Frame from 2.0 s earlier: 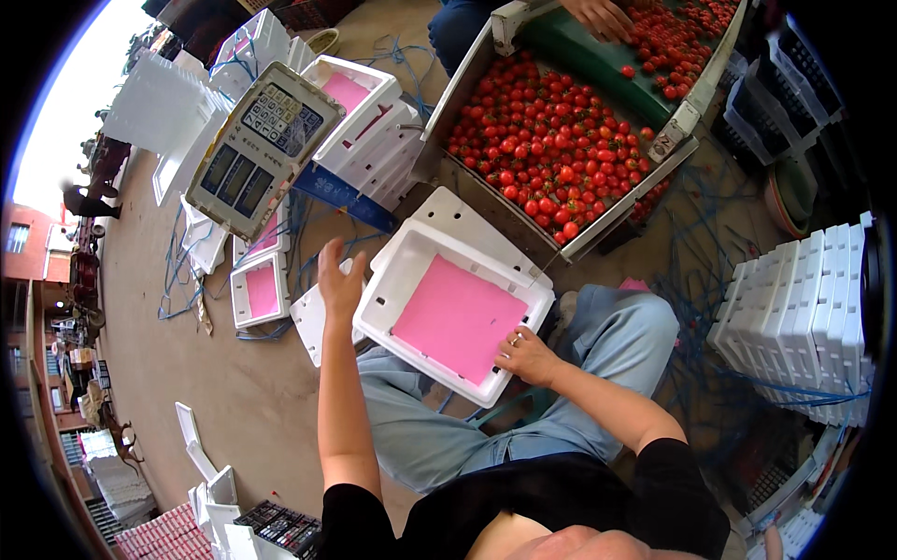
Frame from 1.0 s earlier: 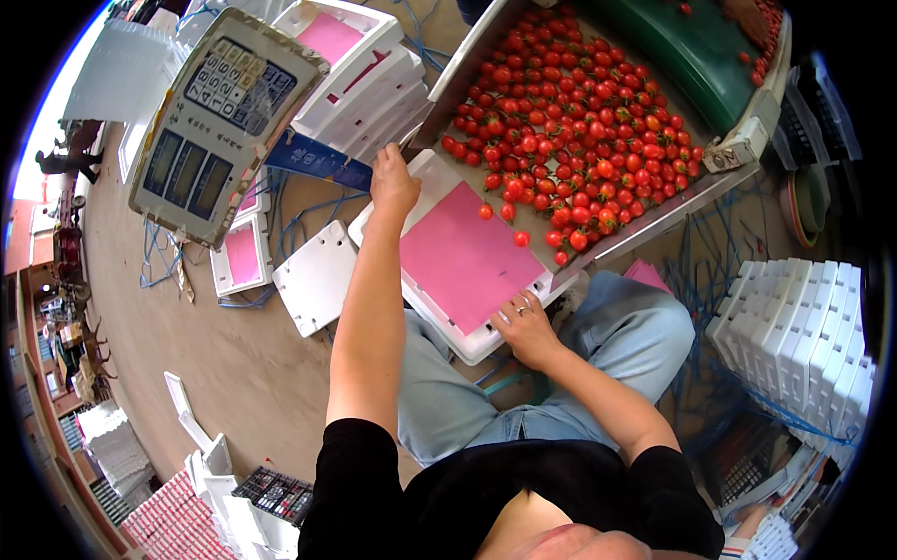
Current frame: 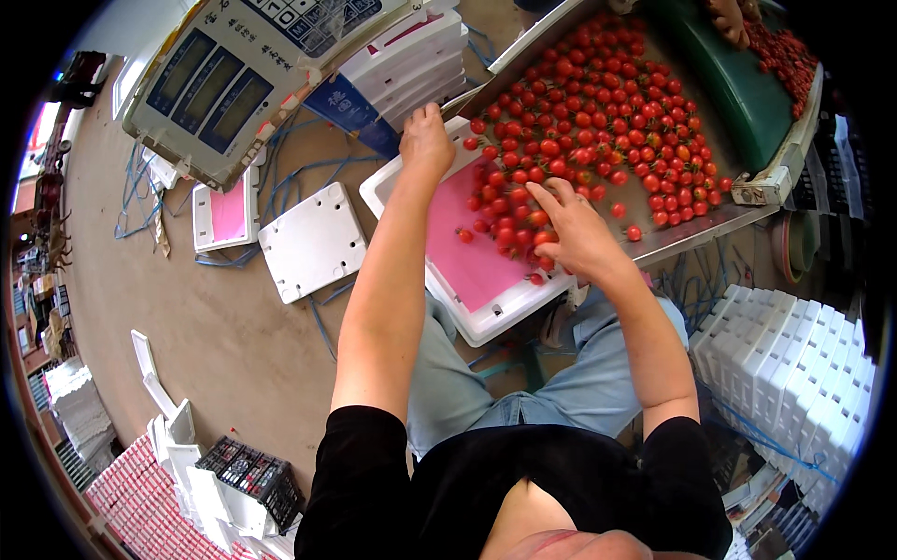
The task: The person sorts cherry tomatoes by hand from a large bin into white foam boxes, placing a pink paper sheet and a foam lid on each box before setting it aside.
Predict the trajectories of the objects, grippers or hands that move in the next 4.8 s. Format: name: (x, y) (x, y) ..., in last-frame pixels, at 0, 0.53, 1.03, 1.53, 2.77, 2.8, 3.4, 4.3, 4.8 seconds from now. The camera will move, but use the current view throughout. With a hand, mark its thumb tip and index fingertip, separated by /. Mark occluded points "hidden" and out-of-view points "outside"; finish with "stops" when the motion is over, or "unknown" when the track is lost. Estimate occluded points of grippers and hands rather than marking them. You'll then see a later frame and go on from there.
hinged metal chute gate: (513, 190) (521, 189) (524, 190) hidden (537, 182) (535, 183) (540, 185) (557, 179) (557, 179)
left hand: (441, 141)/(435, 113) (447, 139)/(436, 113) (442, 137)/(435, 114) (439, 128)/(437, 110) (446, 127)/(440, 108) (446, 127)/(440, 108) (440, 130)/(436, 111) (459, 86)/(460, 67) (533, 217)/(531, 193)
right hand: (551, 238)/(541, 178) (538, 203)/(543, 139) (554, 140)/(569, 98) (485, 141)/(500, 106) (514, 124)/(516, 89) (513, 123)/(515, 89) (517, 126)/(520, 101) (566, 173)/(566, 160) (484, 333)/(484, 320)

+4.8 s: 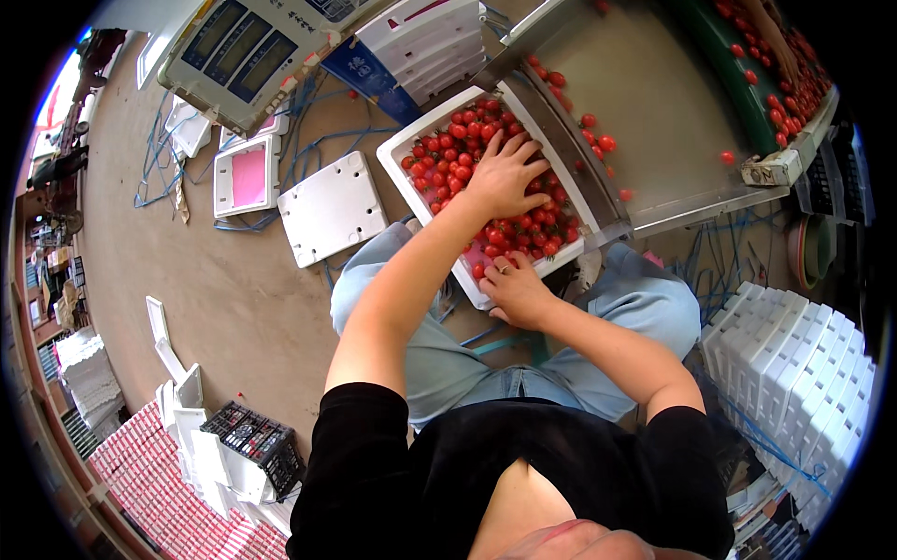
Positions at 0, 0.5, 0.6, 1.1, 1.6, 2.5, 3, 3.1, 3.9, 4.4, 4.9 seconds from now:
white foam box with pink liner: (484, 193) (490, 204) (489, 208) stops
handful of cherry tomatoes: hidden hidden hidden hidden hidden hidden hidden (614, 137) (640, 128) (551, 152) hidden
left hand: (544, 185)/(543, 162) (506, 240)/(506, 213) (510, 227)/(512, 197) (486, 214)/(483, 185) (490, 288)/(475, 260) (461, 277)/(428, 259) (586, 149)/(591, 111) (587, 139)/(594, 97) (633, 132)/(628, 96) (538, 170)/(532, 129) (419, 222)/(407, 197)
right hand: (491, 298)/(491, 284) (489, 314)/(484, 305) (492, 317)/(486, 308) (499, 267)/(510, 230) (535, 299)/(533, 286) (534, 308)/(528, 302) (643, 186)/(648, 142) (633, 174)/(636, 131) (632, 130)/(631, 105) (567, 170)/(545, 131) (698, 214)/(696, 175)

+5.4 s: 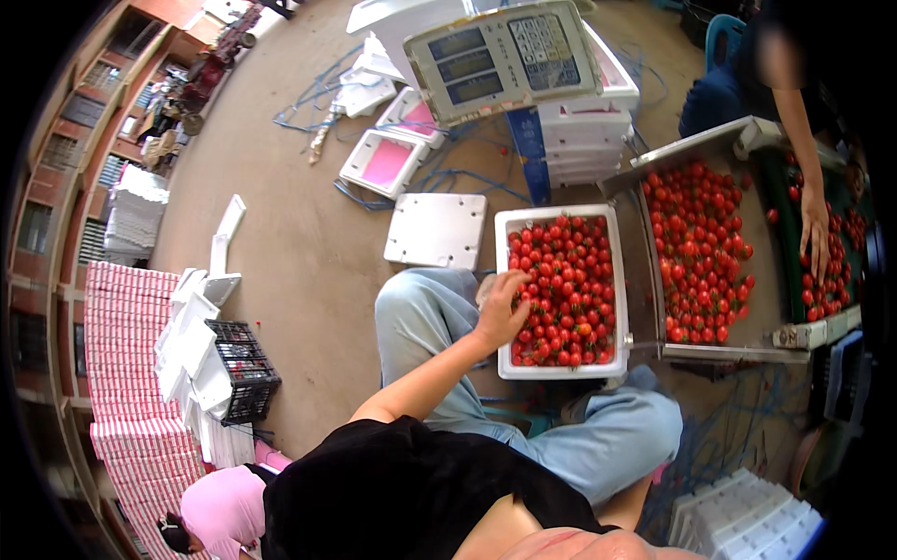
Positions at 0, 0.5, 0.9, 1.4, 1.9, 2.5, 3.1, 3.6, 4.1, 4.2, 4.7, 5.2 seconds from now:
white foam box with pink liner: (561, 291) (561, 291) (561, 291) (561, 291) (561, 291) (561, 291) (561, 291) (591, 308) (577, 310) (574, 311) (551, 314) (532, 306)
white foam lid with holes: (436, 230) (436, 230) (436, 230) (436, 230) (436, 230) (436, 230) (436, 230) (450, 233) (388, 229) (368, 230) (546, 312) (522, 299)
pink paper sheet: hidden (663, 440) (663, 440) (663, 440) (680, 465) (731, 496) (564, 270) (582, 318) (572, 310) (570, 315) hidden hidden
left hand: (528, 302)/(529, 278) (574, 312)/(581, 284) (568, 295)/(568, 287) (540, 252)/(543, 249) (697, 304)/(681, 239) (584, 389)/(602, 364) (434, 269)/(439, 278) (458, 262)/(453, 273) (362, 263)/(371, 256) (334, 275)/(345, 264) (483, 329)/(480, 308) (475, 309)/(494, 299)
right hand: (658, 438)/(659, 438) (635, 451)/(637, 452) (629, 456)/(630, 458) (634, 460)/(636, 461) (661, 481)/(666, 479) (734, 531)/(745, 510) (574, 309)/(577, 300) (607, 280)/(640, 257) (606, 272)/(637, 262) (609, 279)/(637, 272) (610, 279)/(613, 283) (573, 274)/(582, 278)

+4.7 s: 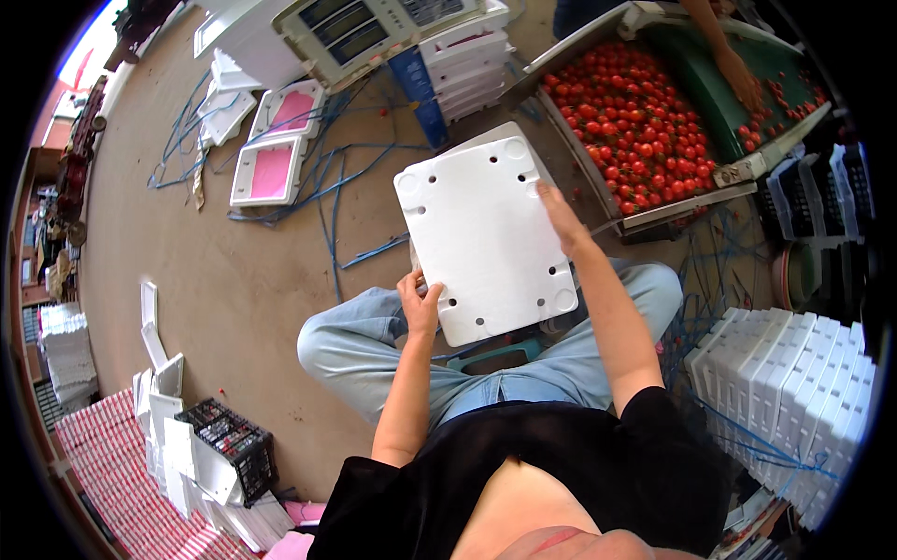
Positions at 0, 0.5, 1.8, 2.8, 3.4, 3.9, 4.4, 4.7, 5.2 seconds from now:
white foam box with pink liner: (488, 241) (468, 240) hidden hidden hidden hidden hidden hidden hidden
white foam box with pink liner: (462, 21) (462, 21) (462, 21) outside (592, 11) (543, 248) (508, 225) (502, 214) (500, 205)
white foam lid with holes: (486, 238) (459, 235) hidden hidden hidden hidden hidden hidden hidden
hinged metal chute gate: (572, 157) (572, 157) (572, 157) (572, 157) (572, 157) (572, 157) (572, 157) (572, 157) (535, 176)
left hand: (432, 283)/(418, 266) (417, 267)/(429, 250) (395, 505)/(395, 512) (463, 167)/(451, 145) (462, 152)/(458, 143) (447, 253)/(421, 219) (456, 179)/(426, 150) (511, 87)/(519, 47) (478, 132)/(473, 98)
right hand: (534, 183)/(534, 188) (497, 192)/(505, 193) (456, 192)/(460, 179) (448, 7)/(449, 6) (617, 71)/(614, 67) (551, 371)/(552, 366) (505, 317)/(494, 311) (512, 300)/(504, 297) (502, 288)/(494, 283)

